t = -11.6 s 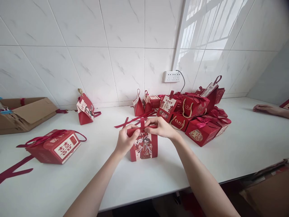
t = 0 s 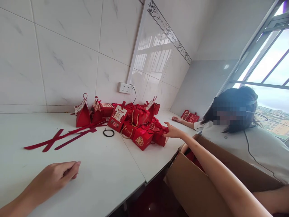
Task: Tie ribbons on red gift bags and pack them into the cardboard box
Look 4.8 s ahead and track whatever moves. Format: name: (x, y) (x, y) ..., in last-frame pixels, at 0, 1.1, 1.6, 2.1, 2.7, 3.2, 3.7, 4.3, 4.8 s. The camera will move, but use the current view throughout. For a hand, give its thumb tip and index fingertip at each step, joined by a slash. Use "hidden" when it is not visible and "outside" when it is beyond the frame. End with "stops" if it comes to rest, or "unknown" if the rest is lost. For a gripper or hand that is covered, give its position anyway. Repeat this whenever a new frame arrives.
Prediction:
red gift box with satin bow and cord handle: (160, 133) (82, 166) (73, 162) (59, 170) (77, 152) (83, 147) (84, 153) (66, 149) (76, 149)
right hand: (164, 135)/(164, 123) (86, 160)/(84, 143) unknown

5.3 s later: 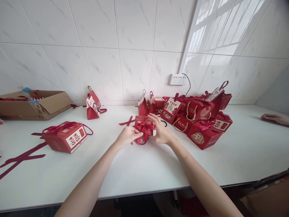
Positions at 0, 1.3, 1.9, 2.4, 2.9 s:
left hand: (144, 133)/(140, 137) (139, 127)/(136, 130) (136, 123)/(134, 127) (137, 123)/(134, 127) (139, 125)/(136, 128)

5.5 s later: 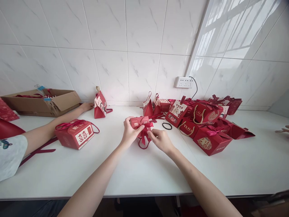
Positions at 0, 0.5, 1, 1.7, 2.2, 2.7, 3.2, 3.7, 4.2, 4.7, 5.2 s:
red gift box with satin bow and cord handle: (141, 126) (141, 126) (141, 127) (141, 129) (146, 130) (147, 132) (147, 134) (147, 135) stops
left hand: (143, 126)/(133, 118) (142, 125)/(133, 118) (141, 127)/(134, 119) (143, 126)/(136, 118) (146, 128)/(138, 119) (142, 123)/(141, 127) (142, 124)/(139, 127) (140, 127)/(138, 126) (140, 128)/(140, 129) (145, 130)/(142, 125) (146, 131)/(144, 123)
right hand: (147, 132)/(152, 139) (141, 133)/(142, 145) (138, 139)/(140, 149) (145, 133)/(149, 144) (155, 122)/(158, 130) (158, 120)/(162, 131) (156, 122)/(161, 130) (156, 124)/(160, 130) (156, 125)/(161, 131) (155, 124)/(160, 131) (149, 136)/(151, 124)

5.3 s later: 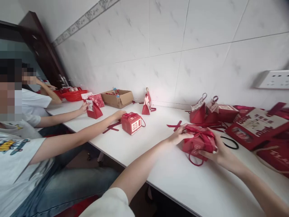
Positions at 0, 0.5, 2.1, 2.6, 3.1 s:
red gift box with satin bow and cord handle: (199, 142) (200, 132) (188, 137) (193, 140) (250, 200)
left hand: (194, 135)/(194, 127) (197, 138)/(196, 129) (175, 120)/(179, 124) unknown
right hand: (196, 147)/(202, 128) (199, 142)/(218, 123) (192, 150)/(201, 128) (193, 156)/(215, 137) outside

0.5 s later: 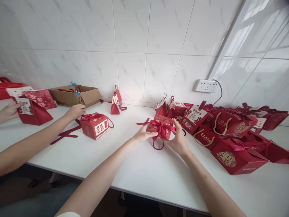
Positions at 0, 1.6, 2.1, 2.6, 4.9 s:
red gift box with satin bow and cord handle: (162, 128) (153, 134) (154, 137) (186, 177) hidden
left hand: (159, 133)/(159, 125) (142, 120)/(146, 123) unknown
right hand: (162, 137)/(173, 119) (155, 145)/(162, 125) (156, 151)/(168, 131) outside/(227, 166) unknown

